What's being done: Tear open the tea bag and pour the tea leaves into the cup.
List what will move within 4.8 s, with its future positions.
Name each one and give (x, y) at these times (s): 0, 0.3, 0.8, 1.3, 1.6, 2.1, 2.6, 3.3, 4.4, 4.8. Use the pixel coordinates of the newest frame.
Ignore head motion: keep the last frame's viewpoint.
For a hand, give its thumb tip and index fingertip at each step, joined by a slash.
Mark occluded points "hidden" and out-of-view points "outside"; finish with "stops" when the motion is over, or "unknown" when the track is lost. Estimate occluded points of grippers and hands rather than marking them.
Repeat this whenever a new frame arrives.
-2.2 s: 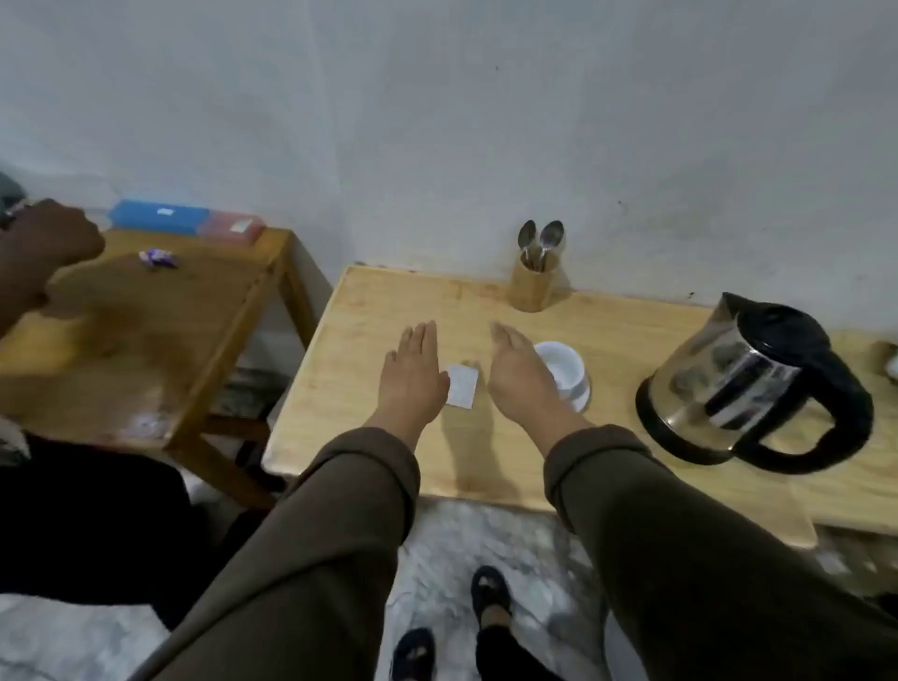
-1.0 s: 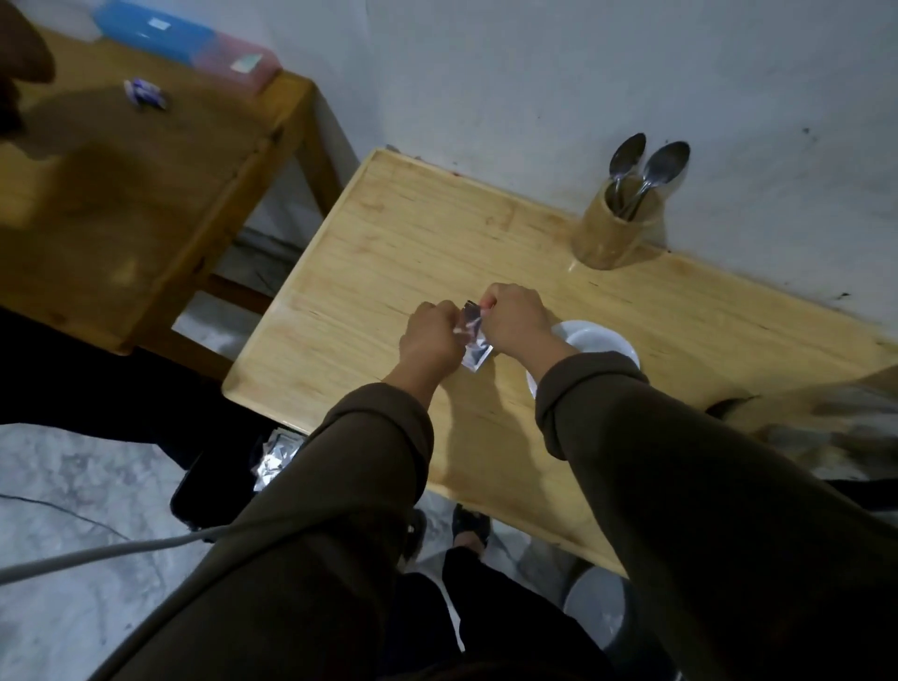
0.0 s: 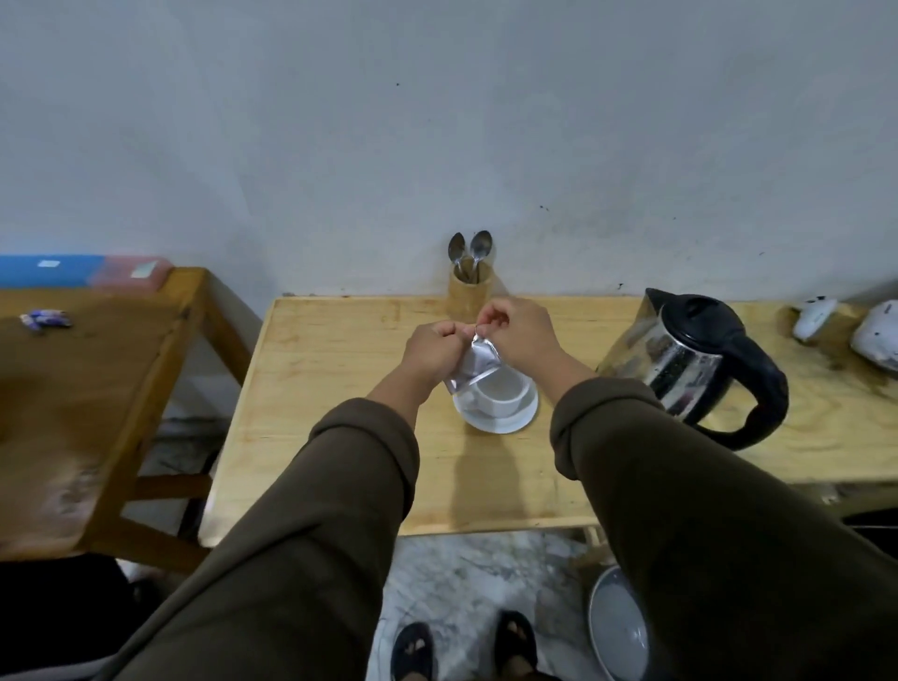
silver foil tea packet: (476, 361) (493, 355) (498, 356) (496, 355) (504, 368) (500, 373) (508, 362) stops
left hand: (470, 332)/(480, 342) (484, 337)/(498, 339) (482, 337)/(498, 334) (483, 335)/(487, 335) (494, 350)/(494, 368) (485, 369)/(491, 372) (482, 354)/(487, 352) (488, 362)/(493, 366) (505, 360)/(496, 360) (492, 355)/(498, 359)
right hand: (484, 332)/(478, 330) (503, 323)/(494, 324) (515, 340)/(510, 345) (533, 347)/(533, 350) (535, 372)/(523, 369) (522, 377)/(514, 377) (526, 365)/(528, 370) (522, 365)/(518, 368) (526, 358)/(526, 362) (511, 363)/(518, 363)

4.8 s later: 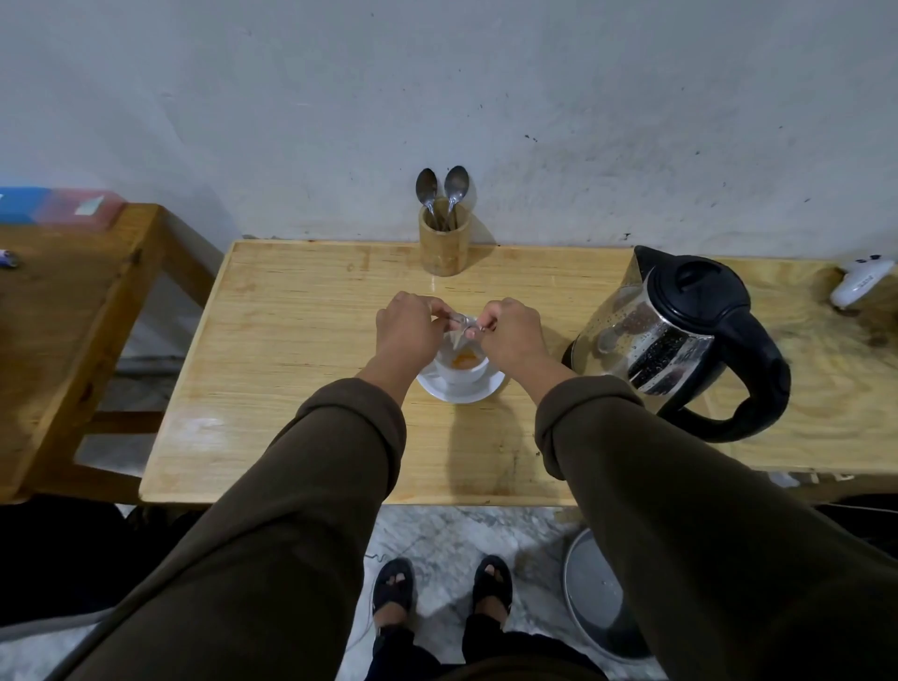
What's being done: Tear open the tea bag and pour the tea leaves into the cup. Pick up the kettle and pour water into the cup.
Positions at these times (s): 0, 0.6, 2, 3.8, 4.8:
silver foil tea packet: (462, 330) (461, 331) (369, 371) stops
steel electric kettle with black handle: (671, 341) (671, 341) (671, 341) (640, 333) (605, 339)
left hand: (448, 319)/(457, 323) (445, 320)/(446, 321) (349, 396)/(361, 397) (459, 383)/(405, 364) (464, 398)/(409, 368)
right hand: (470, 328)/(479, 329) (478, 327)/(477, 324) (375, 401)/(383, 387) (726, 383)/(754, 362) (701, 345)/(701, 322)

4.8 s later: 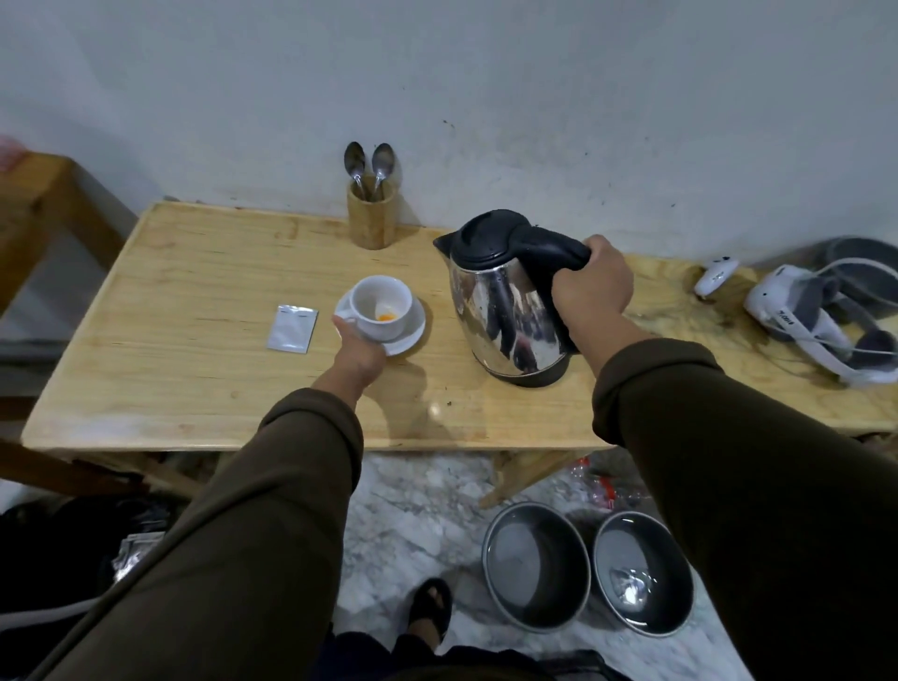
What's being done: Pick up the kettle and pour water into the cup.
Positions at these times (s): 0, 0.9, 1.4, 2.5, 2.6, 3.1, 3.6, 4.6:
steel electric kettle with black handle: (508, 298) (488, 304) (500, 307) (506, 305) (507, 306) (521, 293) (556, 297) (551, 302)
right hand: (569, 279)/(568, 259) (525, 244)/(525, 228) (535, 246)/(538, 231) (546, 240)/(545, 227) (546, 242)/(545, 229) (595, 282)/(592, 263) (626, 321)/(629, 297) (599, 323)/(636, 306)

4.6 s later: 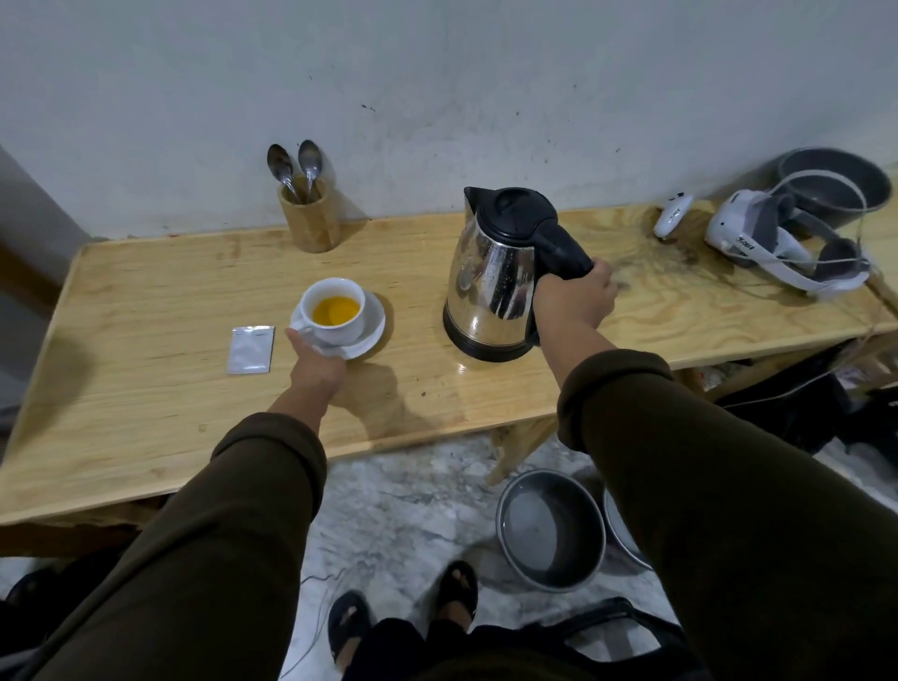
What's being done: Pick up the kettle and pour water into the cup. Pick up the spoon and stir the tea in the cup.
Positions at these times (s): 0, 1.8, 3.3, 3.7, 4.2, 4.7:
metal spoon: (310, 184) (311, 172) (316, 211) (314, 246) (330, 277) (333, 283)
left hand: (336, 353)/(284, 331) (299, 345)/(303, 336) (307, 325)/(304, 327) stops
right hand: (548, 287)/(584, 262) (298, 179)/(302, 189) (322, 198)/(329, 184) (313, 261)/(308, 254) (335, 258)/(342, 275) (333, 275)/(334, 282)

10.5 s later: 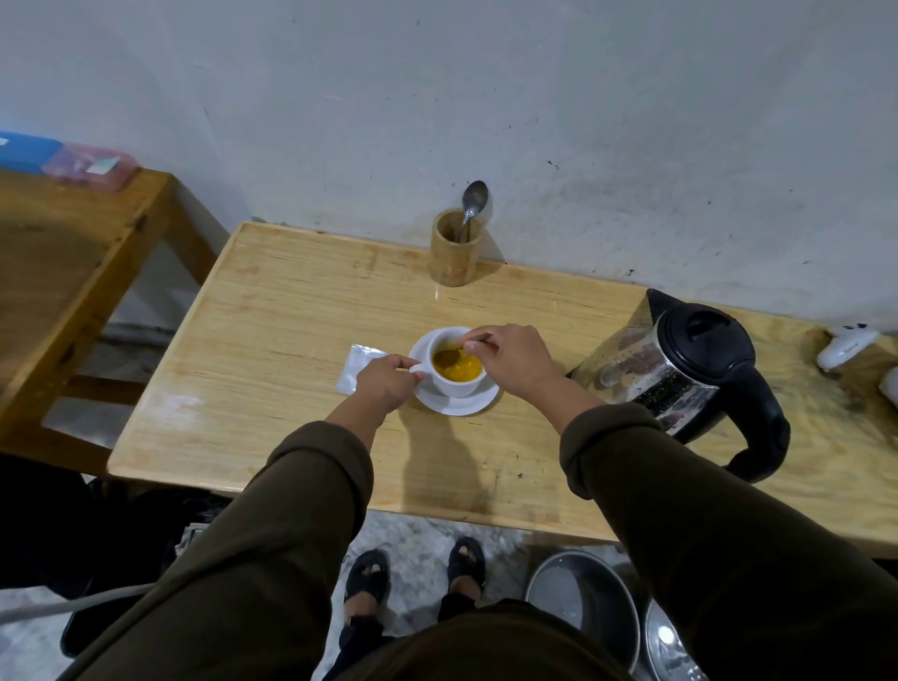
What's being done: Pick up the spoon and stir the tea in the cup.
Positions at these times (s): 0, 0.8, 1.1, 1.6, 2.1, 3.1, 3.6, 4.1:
metal spoon: (467, 345) (475, 348) (470, 342) (465, 360) (478, 402) (499, 406) (521, 406) (518, 403)
right hand: (470, 340)/(463, 343) (478, 334)/(477, 349) (470, 328)/(462, 330) (460, 365)/(461, 360) (478, 403)/(476, 415) (500, 435)/(496, 429) (532, 417)/(527, 412) (517, 418)/(526, 425)

